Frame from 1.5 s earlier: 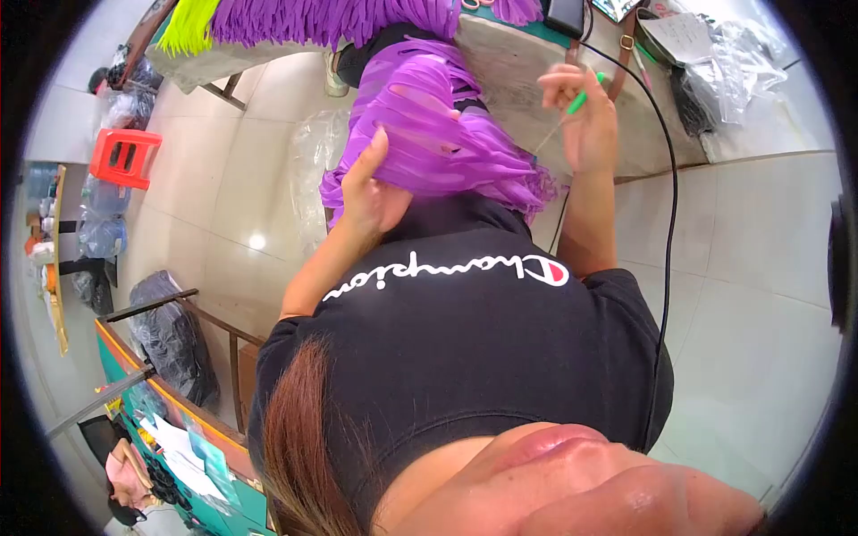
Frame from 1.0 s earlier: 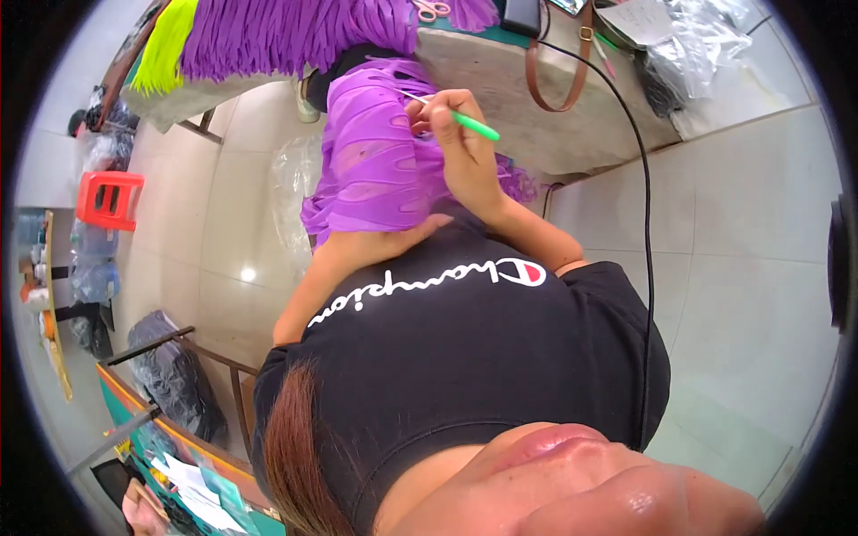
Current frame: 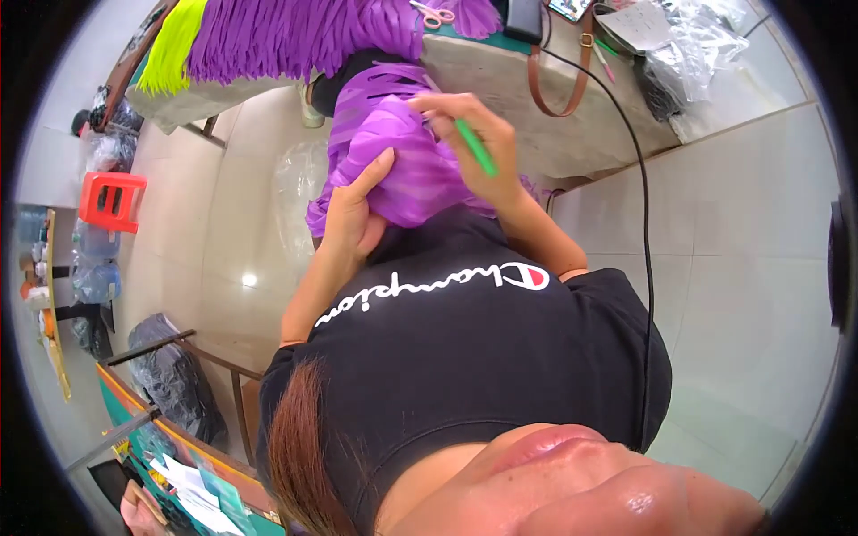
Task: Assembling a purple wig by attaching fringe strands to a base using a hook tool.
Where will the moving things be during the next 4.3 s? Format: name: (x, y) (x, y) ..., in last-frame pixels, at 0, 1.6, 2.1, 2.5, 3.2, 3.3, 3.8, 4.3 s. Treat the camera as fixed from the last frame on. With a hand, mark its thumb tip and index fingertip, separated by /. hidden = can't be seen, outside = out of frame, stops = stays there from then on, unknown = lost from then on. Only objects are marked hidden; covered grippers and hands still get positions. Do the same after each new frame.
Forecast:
green-handled hook tool: (469, 138) (443, 166) hidden hidden (468, 125) (464, 124) (462, 159) (448, 163)
purple fringe fabric bundle: (399, 158) (368, 158) (396, 156) (405, 147) (367, 149) stops
left hand: (386, 152)/(393, 135) (393, 157)/(392, 139) (354, 141)/(370, 126) (364, 147)/(363, 129) (392, 158)/(379, 133) (390, 159)/(379, 134) (398, 159)/(382, 132) (407, 161)/(388, 129)
right hand: (428, 132)/(419, 109) (413, 140)/(416, 128) (556, 158)/(555, 161) (542, 163)/(548, 174) (434, 131)/(426, 131) (431, 131)/(423, 132) (425, 143)/(427, 140) (418, 145)/(413, 128)

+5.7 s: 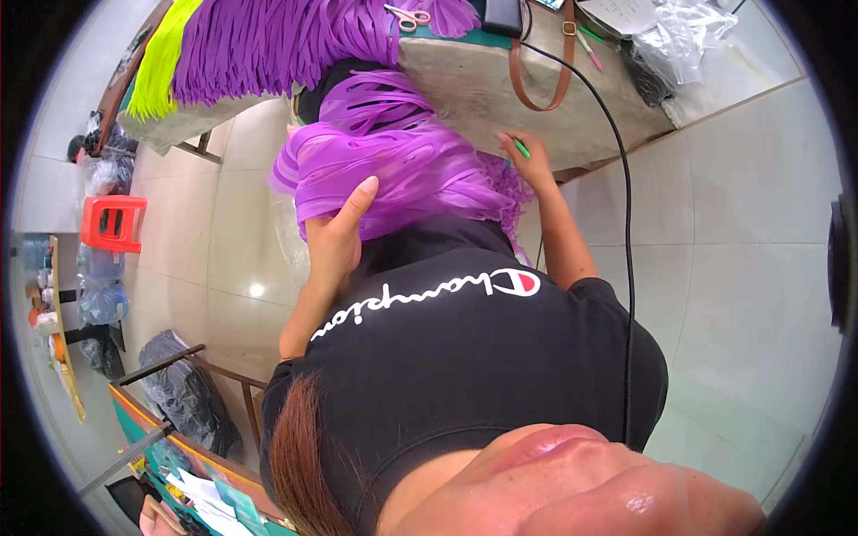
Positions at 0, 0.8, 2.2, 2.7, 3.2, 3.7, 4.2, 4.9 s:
green-handled hook tool: (520, 147) (457, 142) (441, 139) (454, 121) (442, 134) (464, 118) (425, 167) (445, 149)
purple fringe fabric bundle: (375, 163) (376, 166) (343, 167) (346, 170) (340, 171) (341, 171) (342, 171) (354, 164)
left hand: (369, 182)/(335, 145) (365, 176)/(368, 150) (377, 180)/(357, 145) (378, 179)/(357, 144) (378, 180)/(356, 148) (378, 180)/(358, 148) (386, 184)/(372, 151) (346, 172)/(330, 145)
right hand: (502, 140)/(501, 138) (419, 137)/(413, 135) (401, 151)/(401, 151) (418, 132)/(411, 135) (407, 146)/(404, 147) (417, 135)/(414, 134) (396, 138)/(396, 131) (549, 156)/(541, 170)

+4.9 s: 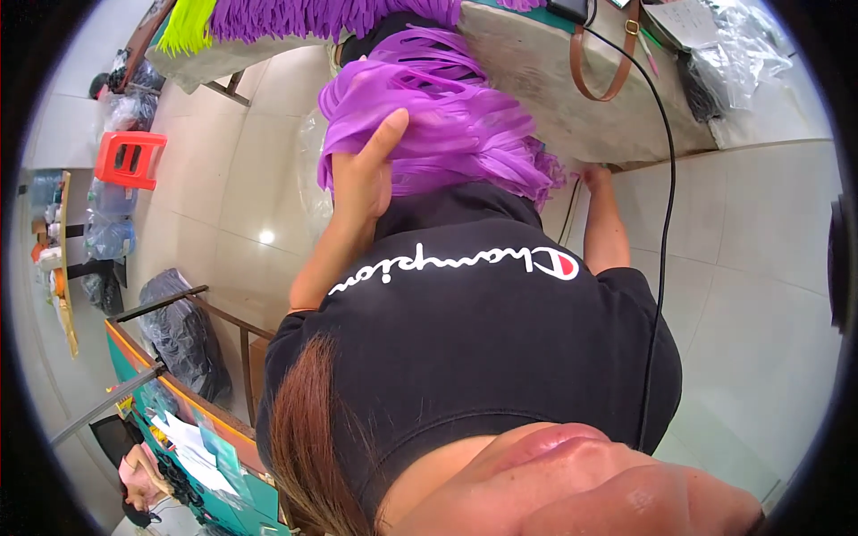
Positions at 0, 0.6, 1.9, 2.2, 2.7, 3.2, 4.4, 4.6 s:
green-handled hook tool: (508, 116) (532, 103) (509, 103) (512, 110) (476, 141) (601, 129) (503, 106) (501, 112)
purple fringe fabric bundle: (409, 114) (405, 122) (397, 118) (398, 118) (392, 116) (436, 116) (396, 113) (397, 112)
left hand: (400, 119)/(385, 90) (412, 117)/(401, 101) (415, 121)/(409, 101) (423, 127)/(414, 104) (420, 122)/(413, 98) (386, 110)/(375, 84) (424, 117)/(404, 98) (424, 116)/(404, 97)
right hand: (587, 149)/(576, 160) (489, 102)/(479, 102) (466, 101)/(456, 105) (459, 94)/(462, 92) (444, 109)/(445, 92) (577, 99)/(569, 104) (462, 105)/(457, 104) (459, 106)/(456, 105)

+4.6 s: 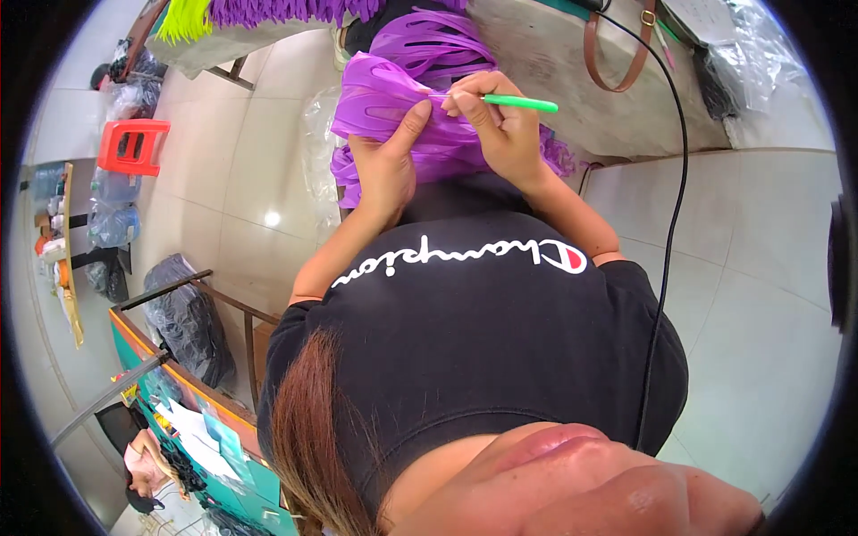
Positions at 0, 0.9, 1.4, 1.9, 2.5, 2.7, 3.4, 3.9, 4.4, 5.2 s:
green-handled hook tool: (507, 100) (460, 98) (607, 126) (576, 120) (490, 110) (537, 79) (506, 106) (547, 57) (487, 114) (551, 114)
purple fringe fabric bundle: (395, 100) (398, 94) (418, 110) (425, 111) (404, 102) (407, 95) (388, 95) (393, 97) (391, 95) (413, 97)
left hand: (425, 105)/(403, 84) (457, 126)/(439, 93) (434, 120)/(391, 70) (394, 99)/(394, 75) (411, 104)/(415, 78) (401, 108)/(392, 78) (426, 119)/(405, 88) (441, 131)/(418, 88) (455, 141)/(435, 93) (385, 93)/(380, 72)
right hand: (462, 94)/(459, 93) (435, 79)/(440, 61) (593, 107)/(592, 105) (589, 135)/(592, 141) (468, 101)/(466, 89) (497, 70)/(495, 70) (462, 104)/(449, 108) (505, 65)/(495, 62) (448, 93)/(445, 80) (591, 164)/(592, 164)

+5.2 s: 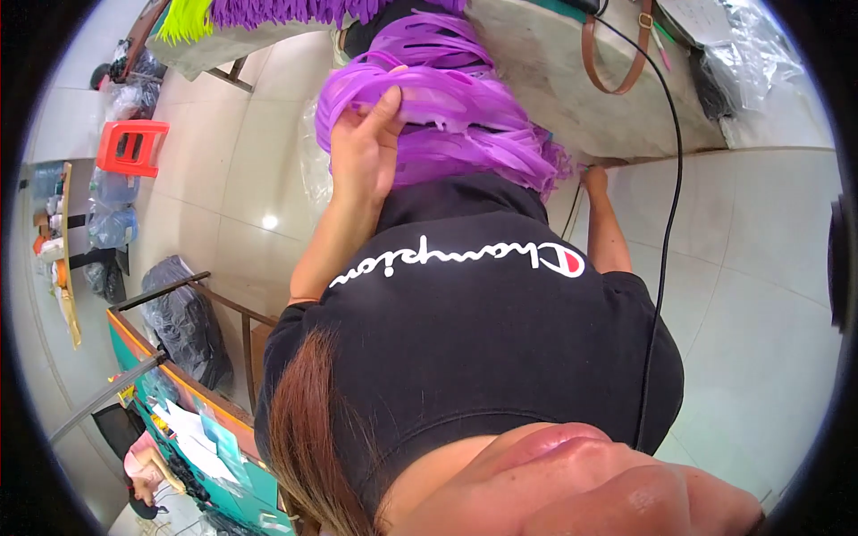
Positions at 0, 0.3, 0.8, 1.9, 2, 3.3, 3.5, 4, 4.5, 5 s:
green-handled hook tool: (552, 115) (564, 117) (528, 94) (466, 132) (466, 133) (542, 111) (571, 90) (612, 153) (641, 12) (709, 112)
purple fringe fabric bundle: (418, 96) (434, 99) (407, 94) (399, 95) (399, 95) (415, 78) (414, 53) (416, 61) stops
left hand: (392, 91)/(387, 71) (371, 92)/(378, 83) (432, 114)/(433, 92) (440, 118)/(443, 109) (440, 119)/(443, 109) (379, 86)/(367, 65) (361, 67)/(350, 43) (354, 115)/(354, 107) (353, 170)/(343, 149) (326, 188)/(328, 170)
right hand: (590, 167)/(591, 168) (545, 101)/(542, 100) (486, 90)/(469, 95) (461, 105)/(437, 89) (461, 106)/(436, 90) (522, 105)/(531, 104) (533, 78)/(556, 84) (591, 145)/(596, 152) outside (695, 72)/(693, 78)

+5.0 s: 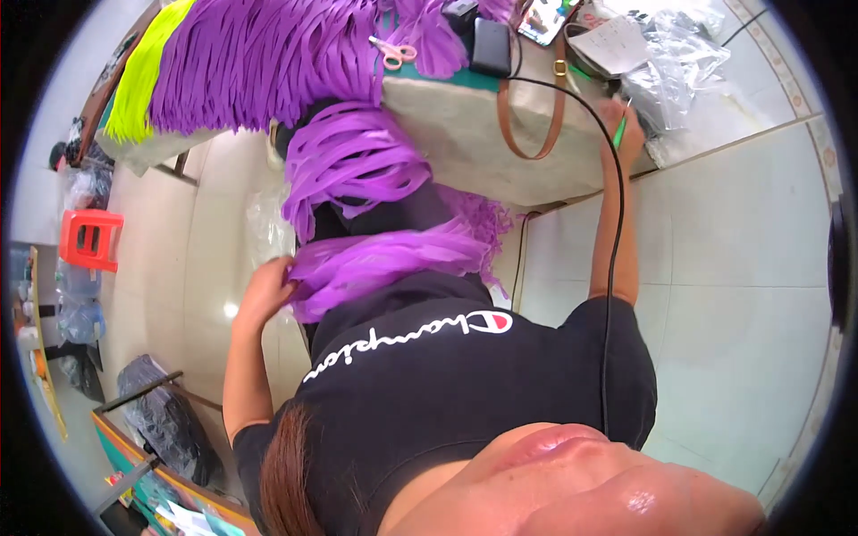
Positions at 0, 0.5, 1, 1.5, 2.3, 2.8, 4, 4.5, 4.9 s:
green-handled hook tool: (621, 130) (487, 210) (538, 201) (486, 135) (556, 111) (565, 118) (417, 255) (448, 230) (471, 209)
purple fringe fabric bundle: (389, 261) (340, 259) (322, 219) (310, 200) (362, 167) (329, 203) (357, 178) stops
purple fringe fabric bundle: hidden hidden (350, 256) (350, 256) (350, 256) (350, 256) (379, 256) (391, 236) (393, 210)
left hand: (293, 285)/(292, 269) (274, 252)/(274, 244) (228, 196)/(234, 188) (230, 116)/(232, 106) (235, 85)/(234, 102) (234, 103)/(234, 117) (326, 247)/(357, 268) (326, 219)/(334, 241) (344, 199)/(353, 193)
right hand: (600, 98)/(600, 103) (458, 203)/(480, 205) (515, 183)/(533, 189) (436, 140)/(443, 129) (497, 87)/(533, 103) (515, 100)/(523, 110) (399, 262)/(411, 251) (416, 219)/(431, 217) (436, 186)/(461, 195)

